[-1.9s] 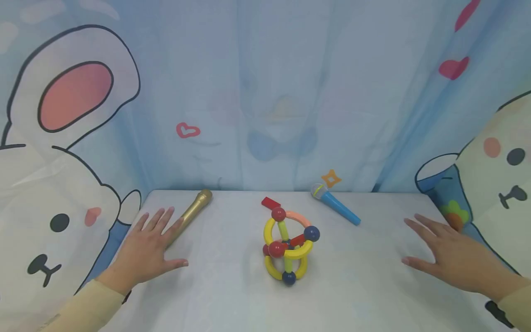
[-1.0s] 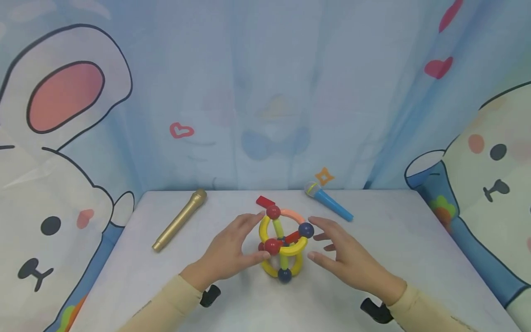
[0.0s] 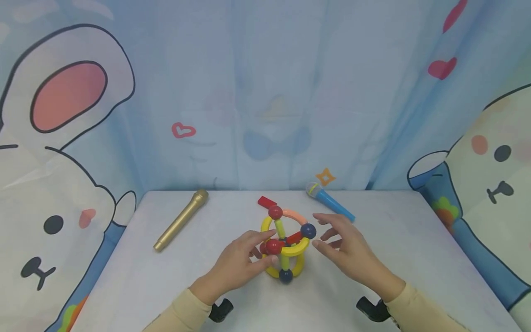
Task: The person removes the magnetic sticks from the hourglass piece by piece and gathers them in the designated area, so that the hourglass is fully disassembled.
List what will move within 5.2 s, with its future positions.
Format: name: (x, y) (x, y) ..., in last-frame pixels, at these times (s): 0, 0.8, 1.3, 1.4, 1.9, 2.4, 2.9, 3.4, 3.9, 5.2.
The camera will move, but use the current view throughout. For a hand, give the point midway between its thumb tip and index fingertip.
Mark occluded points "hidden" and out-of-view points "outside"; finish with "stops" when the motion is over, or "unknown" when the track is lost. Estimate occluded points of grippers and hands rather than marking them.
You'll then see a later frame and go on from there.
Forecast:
yellow curved magnetic stick: (297, 249) (297, 249) (295, 250) (294, 250) (285, 248) stops
red magnetic ball: (274, 247) (274, 247) (273, 246) (272, 246) (265, 239) (261, 238) (261, 239) (262, 238) (262, 238) hidden
left hand: (291, 241) (291, 240) (293, 240) (293, 239) (284, 232) (281, 234) (282, 239) (296, 251) (287, 246) (290, 247)
right hand: (325, 228) (319, 228) (314, 231) (313, 230) (308, 232) (307, 233) stops

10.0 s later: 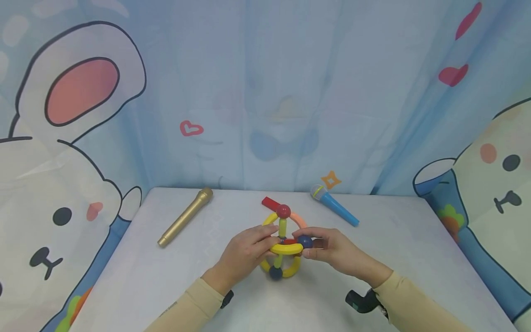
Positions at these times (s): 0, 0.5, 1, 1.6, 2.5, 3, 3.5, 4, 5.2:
yellow curved magnetic stick: (287, 249) (287, 248) (284, 245) (252, 243) (224, 274) (223, 274) (219, 272) (201, 269) (196, 269)
left hand: (293, 246) (293, 245) (292, 241) (265, 243) (237, 268) (245, 269) (241, 267) (225, 265) (279, 232)
right hand: (310, 242) (310, 241) (310, 241) (311, 241) (311, 241) (311, 241) (310, 241) (311, 241) (314, 231)

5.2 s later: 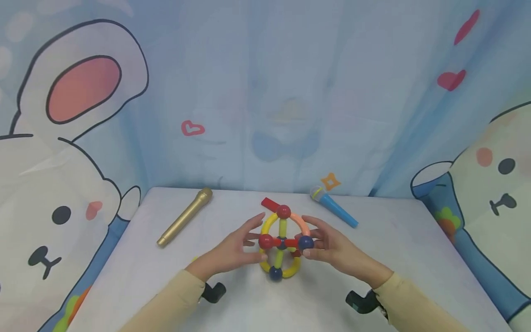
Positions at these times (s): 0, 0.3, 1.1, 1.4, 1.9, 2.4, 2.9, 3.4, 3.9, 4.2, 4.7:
magnetic stick hourglass structure: (282, 243) (282, 244) (281, 242) (279, 244) (276, 244) (274, 243) stops
yellow curved magnetic stick: (268, 222) (268, 222) (266, 224) (262, 228) (261, 230) (259, 237) (260, 239) stops
red magnetic ball: (265, 242) (265, 241) (266, 242) (266, 247) (265, 249) (275, 251) (278, 251) (284, 250) (283, 249) (283, 246) (282, 244)
right hand: (315, 231) (314, 231) (312, 230) (310, 231) (306, 237) (303, 236) (300, 244) (300, 241) (292, 246) (292, 242) (291, 240)

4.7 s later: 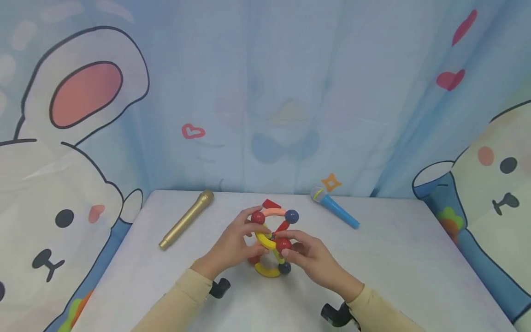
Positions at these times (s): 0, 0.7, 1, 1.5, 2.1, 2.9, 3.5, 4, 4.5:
red magnetic ball: (283, 245) (283, 244) (284, 244) (284, 242) (285, 242) (286, 241) (331, 239) (333, 240) (338, 242)
right hand: (291, 241) (290, 242) (290, 241) (292, 240) (292, 239) (294, 236) (339, 235) (344, 236) (348, 238)

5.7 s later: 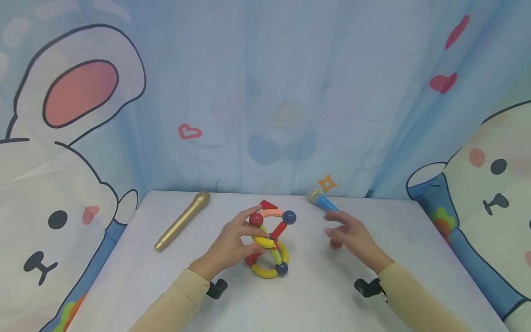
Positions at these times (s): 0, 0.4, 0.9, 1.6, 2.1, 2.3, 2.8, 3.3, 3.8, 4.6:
yellow curved magnetic stick: (264, 243) (265, 243) (251, 245) (214, 269) (210, 270) (210, 269) (201, 272) (195, 268) stops
left hand: (282, 241) (281, 241) (270, 244) (237, 268) (234, 269) (234, 269) (224, 272) (255, 234) (279, 221) (276, 228)
right hand: (336, 220) (293, 213) (289, 215) (290, 214) (290, 215) (290, 214) (290, 215) (291, 214) (297, 218) (289, 234)

